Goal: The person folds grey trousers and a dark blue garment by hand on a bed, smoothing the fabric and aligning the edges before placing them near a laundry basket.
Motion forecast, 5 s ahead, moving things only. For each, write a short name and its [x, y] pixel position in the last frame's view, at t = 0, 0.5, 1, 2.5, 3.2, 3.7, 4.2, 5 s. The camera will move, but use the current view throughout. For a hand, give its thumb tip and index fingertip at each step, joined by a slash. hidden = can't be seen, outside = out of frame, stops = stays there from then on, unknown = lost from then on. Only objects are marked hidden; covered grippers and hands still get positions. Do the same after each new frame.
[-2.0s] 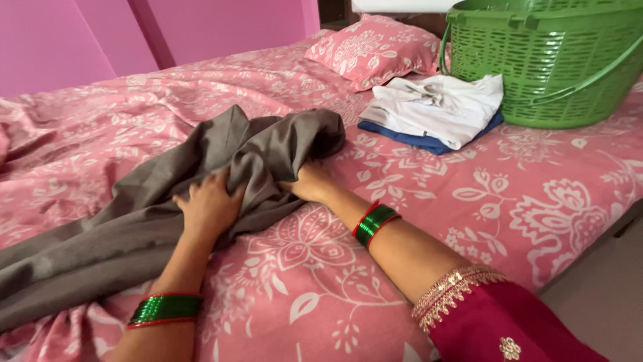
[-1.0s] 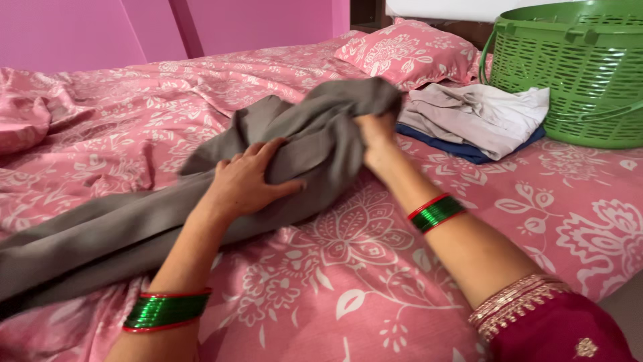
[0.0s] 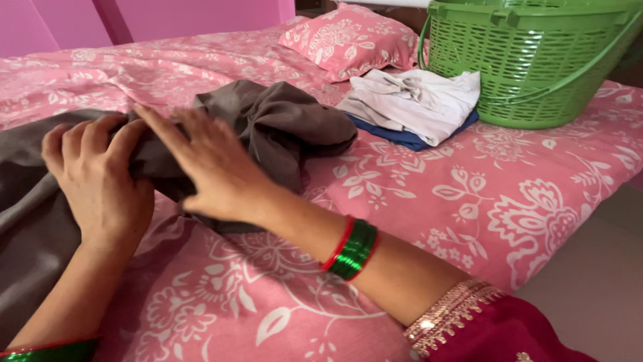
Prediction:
grey trousers: [166, 161] [192, 118] [267, 114] [254, 127] [184, 119] [207, 147] [209, 181] [230, 186]
left hand: [128, 161]/[137, 132] [213, 173]/[203, 110] [154, 143]/[146, 159] [188, 148]/[166, 128] [49, 139]/outside [207, 147]/[173, 99] [174, 160]/[162, 164] [266, 108]/[252, 100]
right hand: [190, 186]/[141, 107] [305, 107]/[301, 92] [227, 148]/[174, 92] [204, 199]/[171, 120] [261, 138]/[270, 56] [231, 158]/[214, 118] [258, 123]/[263, 111] [287, 118]/[287, 80]

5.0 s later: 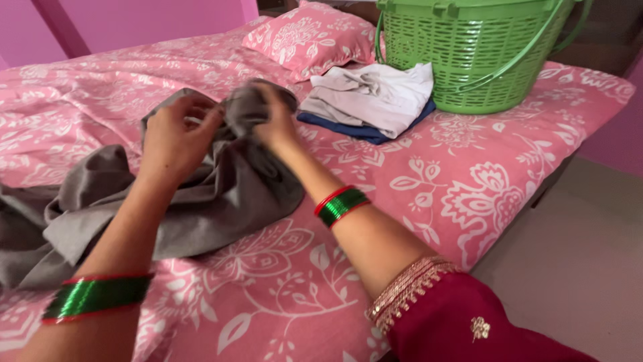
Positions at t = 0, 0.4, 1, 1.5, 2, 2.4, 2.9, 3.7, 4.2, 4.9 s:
grey trousers: [196, 196] [183, 211] [170, 187] [191, 188] [188, 185] [166, 175] [141, 163] [188, 178] [178, 193] [172, 203]
left hand: [223, 114]/[210, 106] [163, 128]/[173, 130] [93, 119]/[123, 105] [166, 97]/[144, 54] [223, 113]/[175, 78] [112, 61]/[119, 42] outside [100, 132]/[109, 133] [117, 141]/[123, 136] [102, 140]/[118, 140]
right hand: [254, 122]/[250, 83] [189, 180]/[165, 150] [207, 133]/[224, 112] [223, 121]/[246, 53] [219, 106]/[218, 61] [207, 113]/[203, 60] [236, 134]/[237, 79] [274, 86]/[289, 54] [271, 127]/[272, 116] [253, 111]/[242, 102]

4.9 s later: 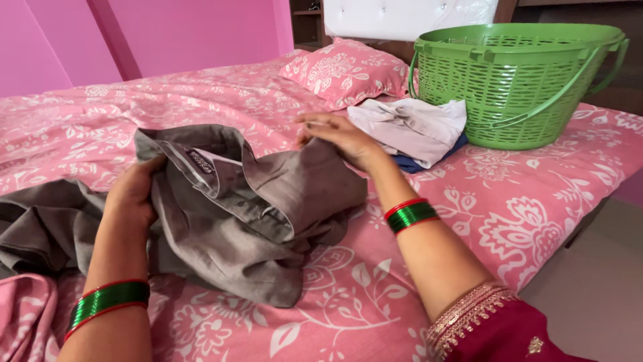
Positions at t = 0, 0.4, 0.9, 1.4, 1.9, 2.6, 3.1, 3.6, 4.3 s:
grey trousers: [216, 216] [215, 215] [218, 219] [229, 209] [234, 214] [233, 206] [225, 191] [222, 185] [226, 203]
left hand: [165, 154]/[177, 155] [168, 167]/[173, 162] [168, 176]/[172, 172] [151, 162]/[161, 145] [197, 187]/[205, 165] [181, 141]/[169, 149] [108, 121]/[87, 118] [121, 128]/[115, 119] [130, 164]/[147, 144]
right hand: [306, 136]/[294, 128] [314, 194]/[278, 158] [311, 186]/[290, 161] [359, 128]/[351, 128] [290, 159]/[303, 115] [317, 116]/[322, 116] [306, 70]/[302, 70] [305, 85]/[280, 57] [324, 119]/[309, 111]

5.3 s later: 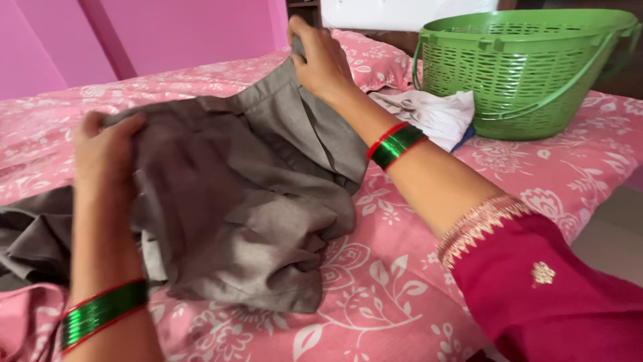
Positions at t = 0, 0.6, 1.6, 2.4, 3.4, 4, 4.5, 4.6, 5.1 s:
grey trousers: [236, 191] [243, 210] [193, 172] [189, 153] [201, 195] [207, 187] [217, 186] [219, 183] [208, 209]
left hand: [141, 116]/[125, 118] [195, 97]/[191, 94] [90, 73]/[62, 37] [67, 69]/[43, 45] [110, 117]/[98, 103] [156, 176]/[138, 161] [158, 194]/[135, 173] [172, 188]/[150, 162] [103, 256]/[90, 255]
right hand: [296, 55]/[294, 36] [210, 122]/[208, 67] [252, 119]/[241, 92] [291, 94]/[281, 54] [239, 228]/[233, 196] [233, 207]/[221, 187] [228, 175]/[200, 136] [228, 169]/[202, 138] [232, 183]/[206, 156]

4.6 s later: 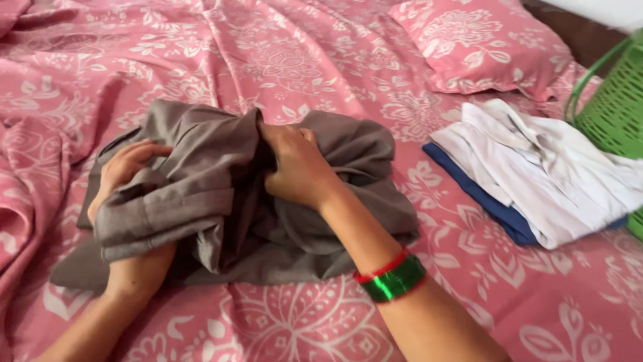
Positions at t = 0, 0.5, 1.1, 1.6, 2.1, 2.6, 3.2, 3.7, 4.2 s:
grey trousers: [246, 196] [226, 220] [185, 231] [164, 229] [116, 204] [135, 243] outside [230, 233] [222, 263]
left hand: [177, 195]/[155, 156] [104, 228]/[93, 219] [67, 208]/[58, 202] outside unknown
right hand: [268, 173]/[250, 122] [259, 210]/[235, 164] [271, 199]/[260, 175] [272, 240]/[255, 202] [329, 254]/[300, 192] [311, 308]/[272, 255] outside [263, 327]/[236, 291] outside/[159, 316]

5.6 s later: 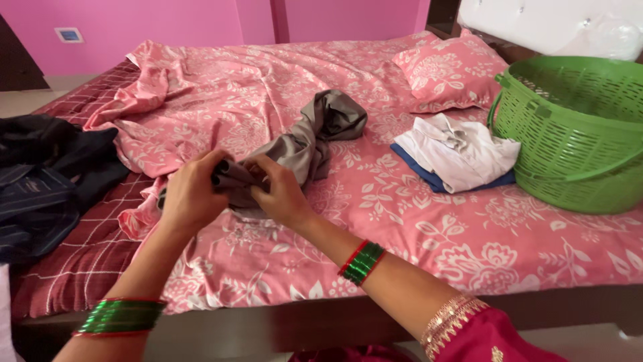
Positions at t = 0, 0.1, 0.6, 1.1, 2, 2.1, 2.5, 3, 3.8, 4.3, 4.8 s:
grey trousers: [286, 156] [284, 160] [250, 163] [249, 159] [255, 188] [255, 189] [255, 189] [249, 192] [243, 190] [237, 192] [234, 195]
left hand: [232, 190]/[230, 161] [216, 192]/[215, 170] [161, 154]/[164, 137] [139, 162]/[148, 144] [109, 239]/[118, 218] [107, 241]/[117, 217] [106, 239]/[117, 217] [98, 222]/[102, 201] [85, 229]/[92, 208] stops
right hand: [251, 188]/[243, 162] [249, 198]/[247, 166] [253, 174]/[241, 148] [269, 190]/[263, 176] [315, 213]/[305, 206] [322, 202]/[311, 195] [315, 166]/[304, 158] [317, 153]/[318, 151] [335, 183]/[332, 179] [297, 187]/[293, 178] [279, 205]/[274, 197]

